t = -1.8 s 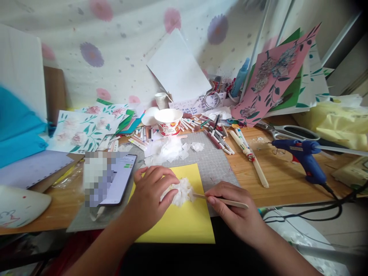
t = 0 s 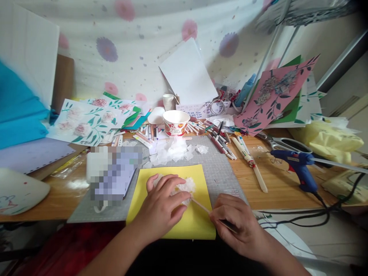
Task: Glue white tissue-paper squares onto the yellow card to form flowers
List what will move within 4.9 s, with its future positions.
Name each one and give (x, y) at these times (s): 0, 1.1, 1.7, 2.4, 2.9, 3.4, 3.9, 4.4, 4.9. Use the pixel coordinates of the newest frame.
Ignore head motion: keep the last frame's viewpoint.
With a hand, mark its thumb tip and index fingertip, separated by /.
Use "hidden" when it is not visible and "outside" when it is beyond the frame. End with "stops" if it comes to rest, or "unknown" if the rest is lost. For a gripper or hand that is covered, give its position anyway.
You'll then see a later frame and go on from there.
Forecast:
flat pointed wooden stick: (212, 214) (229, 201) (219, 177) stops
blue hot glue gun: (297, 163) (297, 163) (297, 163) (263, 195) (220, 208) (222, 211) (223, 208) (222, 211) (226, 213)
left hand: (181, 200)/(190, 199) (158, 194)/(167, 186) (189, 213)/(192, 192) (191, 210)/(191, 187) (194, 215)/(191, 187) stops
right hand: (216, 217)/(212, 226) (235, 202)/(234, 206) (281, 182)/(283, 172) (249, 199)/(254, 199) (227, 211)/(228, 216) (228, 210)/(228, 216) (229, 207)/(229, 214) (227, 211)/(228, 218) (228, 214)/(229, 220)

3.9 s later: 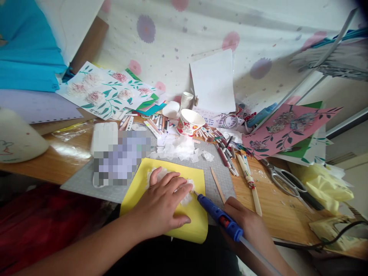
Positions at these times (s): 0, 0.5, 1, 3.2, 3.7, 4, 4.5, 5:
flat pointed wooden stick: (219, 187) (219, 187) (219, 187) (219, 187) (220, 182) (239, 208) (246, 186) (237, 183)
blue hot glue gun: (221, 219) (219, 222) (222, 224) (308, 198) stops
left hand: (190, 216)/(193, 188) (191, 217)/(193, 188) (191, 217)/(193, 188) (162, 163)/(168, 159) (173, 154)/(177, 156) (178, 147)/(184, 141) (194, 155)/(187, 160) (191, 159)/(183, 161)
right hand: (225, 220)/(223, 225) (222, 223)/(222, 229) (223, 226)/(222, 231) (318, 214)/(313, 216) (233, 198)/(217, 186) (241, 208)/(232, 207) (252, 188)/(246, 186) (240, 183)/(234, 182)

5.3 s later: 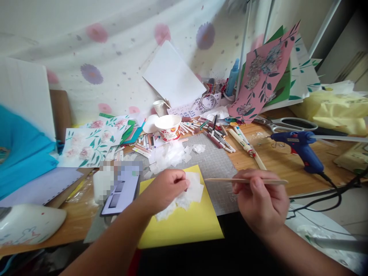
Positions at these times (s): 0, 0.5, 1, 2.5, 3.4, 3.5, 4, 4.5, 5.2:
flat pointed wooden stick: (246, 181) (220, 207) (219, 213) (221, 203) (224, 203) (223, 202) (231, 195) (233, 194) (233, 193)
white tissue-paper square: (194, 187) (194, 195) (191, 192) hidden hidden hidden hidden hidden hidden
left hand: (189, 182)/(180, 192) (187, 193)/(187, 202) (186, 200)/(189, 207) (189, 200)/(191, 208) (189, 208)/(196, 213) (187, 207)/(194, 212) (169, 167)/(172, 164) (171, 157)/(173, 162) (170, 155)/(172, 158)
right hand: (255, 179)/(247, 179) (220, 207)/(214, 210) (216, 215)/(210, 217) (224, 205)/(217, 208) (226, 200)/(221, 206) (226, 201)/(221, 208) (238, 195)/(228, 194) (239, 194)/(230, 192) (241, 192)/(232, 191)

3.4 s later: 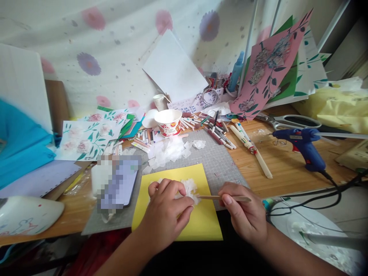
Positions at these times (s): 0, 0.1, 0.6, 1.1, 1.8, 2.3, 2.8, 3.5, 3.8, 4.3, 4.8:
flat pointed wooden stick: (223, 198) (223, 197) (231, 190) (232, 190) (233, 188) (231, 189) (239, 178) (239, 179) (227, 189) (216, 206) (228, 196)
white tissue-paper square: hidden hidden hidden hidden hidden (179, 160) (187, 178) (196, 201) (193, 197) (190, 198) (194, 198)
left hand: (187, 202)/(194, 207) (185, 201)/(192, 206) (168, 162)/(171, 158) (169, 152)/(172, 157) (169, 150)/(171, 153) (175, 160)/(174, 164) (184, 173)/(182, 176) (193, 191)/(190, 197) (190, 187)/(192, 194) (184, 194)/(194, 195) (184, 197)/(191, 208)
right hand: (225, 195)/(220, 201) (226, 197)/(220, 203) (237, 191)/(228, 189) (238, 189)/(229, 187) (241, 188)/(232, 186) (239, 188)/(229, 186) (250, 175)/(244, 177) (251, 168)/(245, 175) (236, 186)/(229, 188) (216, 206)/(208, 212) (234, 197)/(226, 199)

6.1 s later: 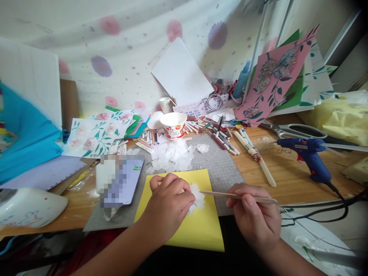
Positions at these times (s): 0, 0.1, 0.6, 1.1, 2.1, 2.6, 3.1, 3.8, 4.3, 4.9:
flat pointed wooden stick: (238, 196) (237, 198) (222, 218) (231, 202) (223, 194) (239, 184) (240, 186) (239, 197) (227, 212) (235, 201)
white tissue-paper square: hidden hidden hidden hidden hidden hidden (177, 166) (200, 202) (197, 202) hidden
left hand: (187, 195)/(193, 206) (188, 195)/(194, 206) (188, 196)/(196, 192) (186, 197)/(191, 209) (184, 201)/(202, 208) (171, 170)/(176, 169) (173, 165)/(176, 170) (190, 193)/(193, 203) (190, 200)/(199, 198) (190, 200)/(193, 208)
right hand: (246, 197)/(237, 194) (245, 199)/(237, 198) (219, 214)/(211, 220) (233, 203)/(228, 208) (225, 193)/(220, 199) (248, 180)/(241, 183) (248, 181)/(240, 184) (247, 193)/(239, 196) (224, 211)/(219, 217) (239, 200)/(231, 207)

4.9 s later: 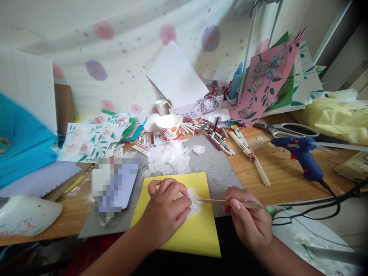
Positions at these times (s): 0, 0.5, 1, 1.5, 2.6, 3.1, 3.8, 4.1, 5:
flat pointed wooden stick: (229, 202) (221, 213) (228, 206) (236, 196) (240, 189) (231, 196) (228, 186) (227, 185) (227, 201)
white tissue-paper square: hidden hidden hidden hidden (185, 168) (198, 198) (196, 199) hidden hidden
left hand: (186, 202)/(188, 211) (185, 203)/(194, 201) (185, 202)/(197, 207) (170, 171)/(176, 176) (179, 171)/(183, 176) (186, 193)/(190, 200) (191, 197)/(195, 194) (188, 197)/(197, 193) (185, 197)/(197, 204)
right hand: (233, 201)/(225, 208) (220, 214)/(213, 219) (231, 202)/(224, 212) (244, 193)/(235, 195) (249, 187)/(241, 187) (235, 191)/(227, 197) (230, 178)/(226, 187) (233, 180)/(229, 186) (230, 197)/(226, 207)

